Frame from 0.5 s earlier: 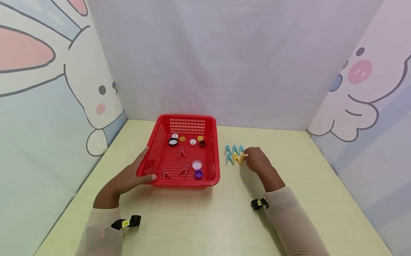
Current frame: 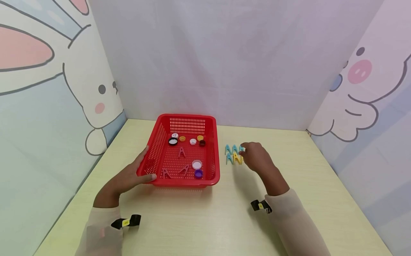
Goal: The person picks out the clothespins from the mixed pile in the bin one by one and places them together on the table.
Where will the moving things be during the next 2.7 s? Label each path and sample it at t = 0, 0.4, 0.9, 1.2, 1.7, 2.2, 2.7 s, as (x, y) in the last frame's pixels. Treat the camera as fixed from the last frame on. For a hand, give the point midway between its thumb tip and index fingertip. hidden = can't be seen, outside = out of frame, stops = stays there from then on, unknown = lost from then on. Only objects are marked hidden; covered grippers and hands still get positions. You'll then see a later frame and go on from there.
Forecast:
right hand: (241, 151) (234, 149) (213, 147) (203, 141) (189, 118) (181, 112) (176, 127)

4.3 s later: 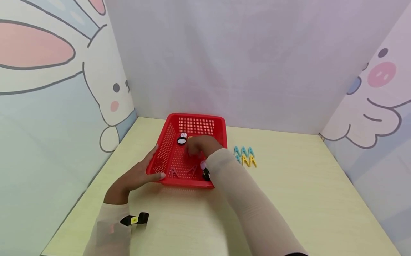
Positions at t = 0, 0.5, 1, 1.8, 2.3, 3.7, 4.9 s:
red clothespin: (188, 151) (185, 149) (181, 140) (179, 121) (184, 96) (242, 142) (241, 166)
right hand: (186, 155) (183, 153) (179, 147) (177, 120) (183, 99) (238, 146) (237, 174)

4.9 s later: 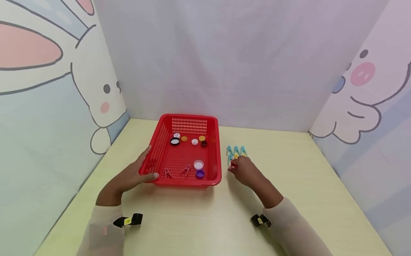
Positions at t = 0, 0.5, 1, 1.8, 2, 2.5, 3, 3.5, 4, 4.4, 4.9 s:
right hand: (229, 173) (228, 175) (229, 175) (231, 172) (231, 169) (228, 153) (212, 133) (197, 116) (177, 135) (178, 143) (181, 150)

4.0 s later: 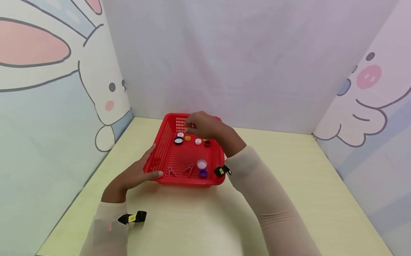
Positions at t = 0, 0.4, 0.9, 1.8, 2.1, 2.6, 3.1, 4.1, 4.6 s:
red clothespin: (189, 169) (189, 169) (189, 169) (189, 169) (189, 169) (188, 168) (184, 159) (181, 144) (180, 139)
right hand: (182, 134) (182, 142) (185, 149) (191, 162) (190, 163) (188, 163) (188, 159) (182, 145) (183, 137)

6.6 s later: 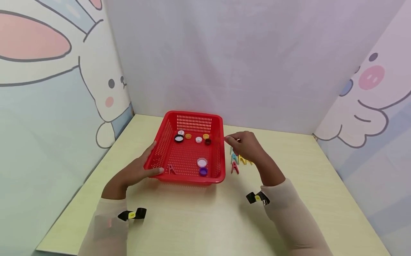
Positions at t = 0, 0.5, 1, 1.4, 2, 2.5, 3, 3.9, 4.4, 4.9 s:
red clothespin: (228, 139) (241, 150) (245, 160) (245, 163) (245, 165) stops
right hand: (224, 142) (239, 151) (243, 165) (241, 168) (240, 171) (240, 171) (240, 172) (243, 162) (230, 151) (204, 146)

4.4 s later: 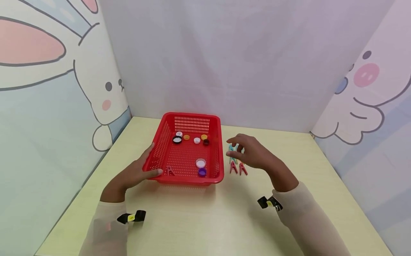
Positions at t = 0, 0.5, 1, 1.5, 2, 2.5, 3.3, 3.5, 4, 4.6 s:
red clothespin: (170, 171) (170, 171) (170, 171) (170, 171) (170, 171) (170, 171) (174, 163) (175, 158) (175, 154) (174, 151)
right hand: (228, 151) (202, 146) (180, 141) (175, 136) (166, 142) (172, 169) (173, 170) (174, 168) (172, 165) (173, 162)

